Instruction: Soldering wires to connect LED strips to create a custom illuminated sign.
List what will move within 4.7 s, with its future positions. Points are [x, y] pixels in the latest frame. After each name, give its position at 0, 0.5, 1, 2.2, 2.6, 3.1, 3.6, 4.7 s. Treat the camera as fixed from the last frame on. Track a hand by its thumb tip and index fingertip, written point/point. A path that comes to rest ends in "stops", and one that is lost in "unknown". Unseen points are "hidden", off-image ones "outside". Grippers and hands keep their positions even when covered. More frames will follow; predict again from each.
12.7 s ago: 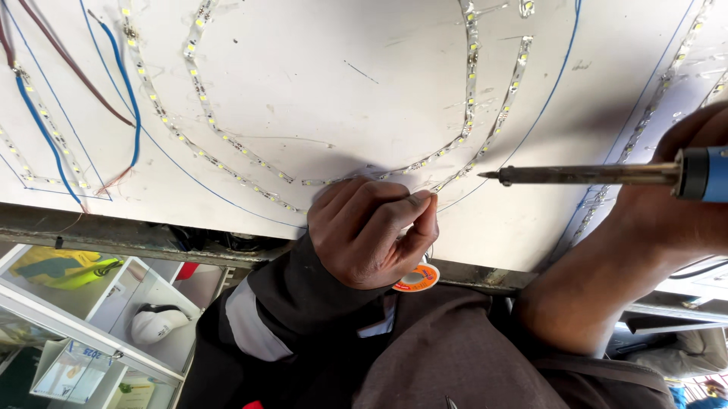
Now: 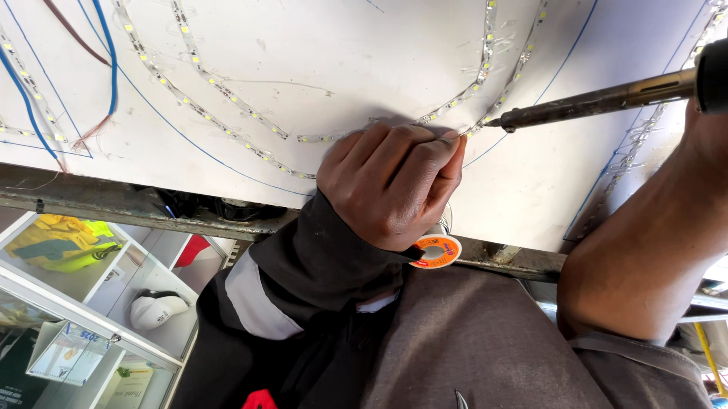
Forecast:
soldering iron with blue and grey handle: hidden hidden [722, 139] [641, 168] [637, 169] [634, 168] [633, 167] [639, 172]
thin silver solder wire: [468, 133] [466, 148] [470, 153] [465, 150] stops
left hand: [455, 125]/[444, 156] [464, 140]/[449, 156] [441, 172]/[458, 157] [444, 161]/[443, 162] stops

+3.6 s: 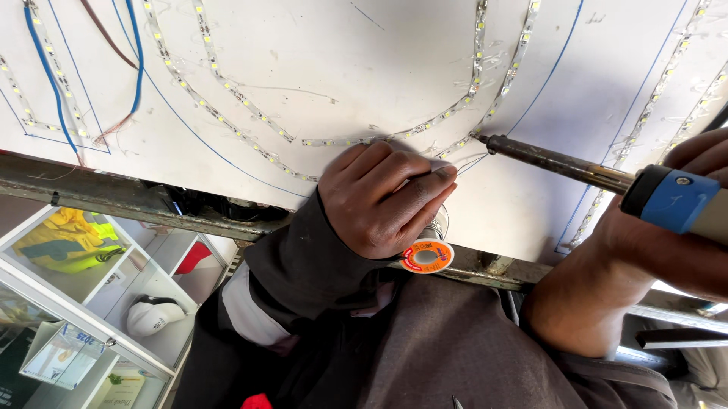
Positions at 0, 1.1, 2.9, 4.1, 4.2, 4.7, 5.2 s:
soldering iron with blue and grey handle: [632, 186] [638, 191] outside [696, 129] [690, 128] [711, 141] [672, 185]
short blue wire with stripped ends: [140, 59] [140, 59] [140, 59] [140, 59] [140, 59] [259, 111] [361, 156]
thin silver solder wire: [470, 161] [471, 160] [469, 165] [452, 167] stops
left hand: [451, 177]/[449, 173] [453, 175]/[450, 172] [437, 182]/[429, 196] [191, 68]/[161, 53] [155, 14]/outside [241, 135]/[244, 125] [389, 139]/[409, 142]
right hand: outside/[692, 223] outside/[690, 227] outside unknown

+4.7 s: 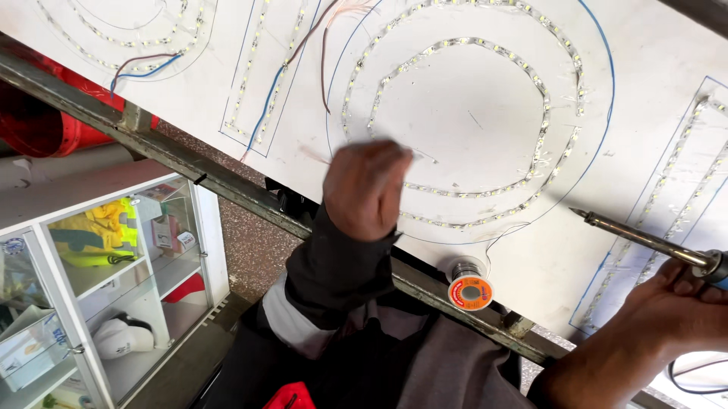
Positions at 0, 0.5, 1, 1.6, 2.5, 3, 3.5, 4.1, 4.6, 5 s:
soldering iron with blue and grey handle: [708, 264] [681, 261] [656, 260] [656, 261] [651, 258] [659, 261] [655, 258] [664, 262] [672, 271] [683, 275]
short blue wire with stripped ends: [408, 141] [465, 194] [487, 198] [489, 202] [490, 201] [491, 201] [492, 202] [510, 209] [508, 205] [484, 213]
left hand: [395, 157]/[406, 150] [480, 190]/[500, 191] [503, 200]/[509, 201] [512, 205]/[518, 207] [514, 204]/[518, 204] [515, 203]/[519, 203] [516, 203]/[520, 203] [515, 211]/[523, 207] [501, 204]/[502, 200] [492, 201]/[486, 206]
right hand: outside/[706, 312] outside outside outside outside outside outside outside outside outside

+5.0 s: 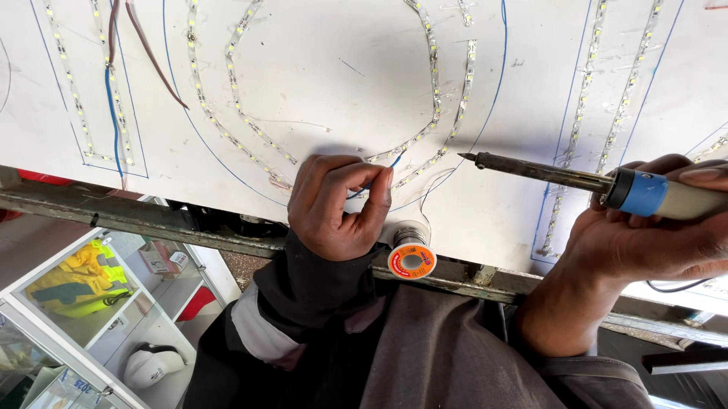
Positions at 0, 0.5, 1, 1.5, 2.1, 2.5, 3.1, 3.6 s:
soldering iron with blue and grey handle: [611, 187] [605, 182] [591, 178] [590, 181] [640, 182] [636, 176] [640, 153] [635, 158]
short blue wire with stripped ends: [370, 184] [400, 179] [412, 174] [412, 176] [387, 188] [338, 203] [83, 173] hidden
left hand: [383, 165]/[377, 173] [412, 168]/[404, 177] [421, 165]/[413, 174] [418, 168]/[409, 177] [404, 165]/[399, 172] [345, 178]/[346, 182] [80, 174]/[81, 161] [97, 162]/[111, 159]
right hand: outside/[683, 196] outside/[674, 188] outside/[660, 186] outside/[663, 185] outside/[691, 204] [694, 212]/[659, 213] [671, 188]/[653, 203] [673, 196]/[656, 211]

